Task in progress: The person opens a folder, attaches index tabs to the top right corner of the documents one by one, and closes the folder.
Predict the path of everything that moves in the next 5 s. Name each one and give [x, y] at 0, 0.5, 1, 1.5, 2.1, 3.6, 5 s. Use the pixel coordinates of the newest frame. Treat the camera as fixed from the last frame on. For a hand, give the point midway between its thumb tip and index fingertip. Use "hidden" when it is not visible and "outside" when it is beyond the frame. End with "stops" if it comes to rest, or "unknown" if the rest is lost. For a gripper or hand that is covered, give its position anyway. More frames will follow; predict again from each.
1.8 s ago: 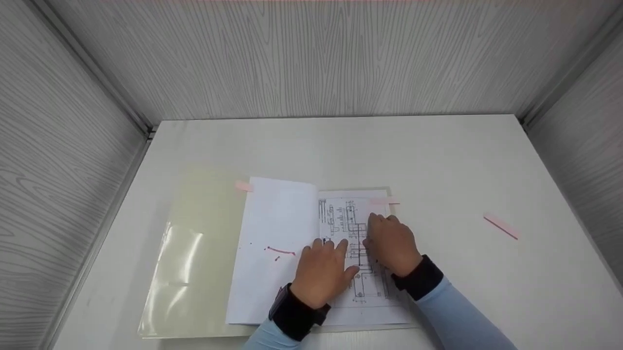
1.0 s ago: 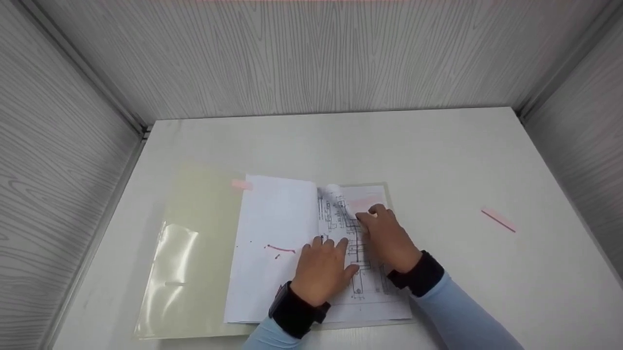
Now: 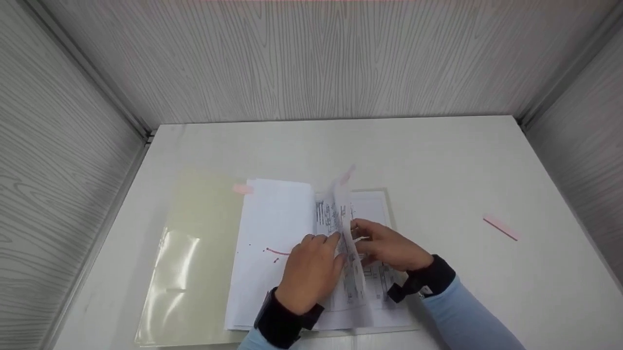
technical drawing sheet: [346, 245] [311, 241] [274, 251] stops
pink index tab pad: [500, 227] [500, 227] [500, 227] [500, 227] [500, 227] hidden [403, 238]
left hand: [337, 239] [315, 241] [361, 266] [332, 230] [330, 231] [338, 234] [363, 240]
right hand: [341, 233] [316, 253] [310, 263] [307, 266] [312, 269] [485, 203] [381, 212]

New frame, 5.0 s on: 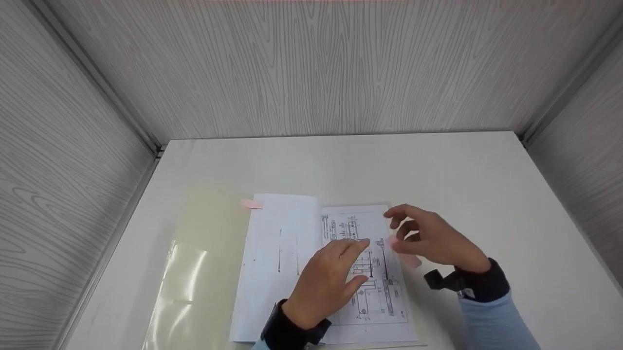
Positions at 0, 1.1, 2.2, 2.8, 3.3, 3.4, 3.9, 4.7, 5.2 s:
pink index tab pad: [405, 252] [362, 254] [375, 257] [382, 250] [404, 213] [427, 207] [463, 219] [498, 239] [498, 239]
right hand: [383, 227] [363, 242] [360, 251] [363, 245] [403, 207] [423, 203] [460, 214] [474, 203] [376, 234]

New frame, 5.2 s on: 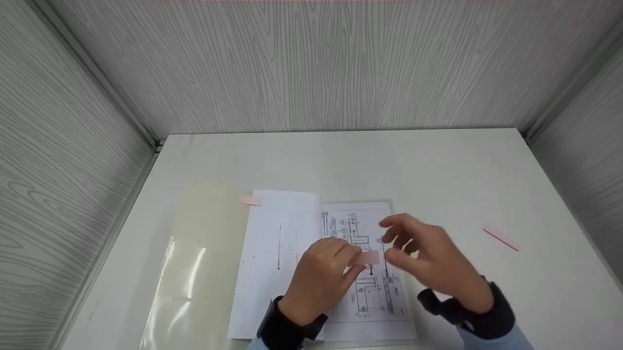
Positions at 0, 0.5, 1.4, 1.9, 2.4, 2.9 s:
single pink index tab: [366, 258] [371, 251] [385, 211] [378, 212] stops
left hand: [360, 253] [356, 246] [402, 312] [397, 329] stops
right hand: [378, 232] [367, 244] [376, 205] [372, 205] stops

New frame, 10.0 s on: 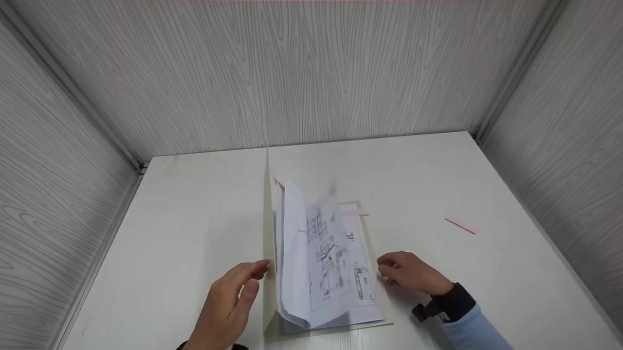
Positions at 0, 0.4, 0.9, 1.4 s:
pale green folder: [270, 253] [312, 250] [330, 264] [330, 264]
left hand: [261, 265] [296, 279] [312, 293] [314, 294]
right hand: [373, 261] [375, 260] [383, 252] [382, 251]

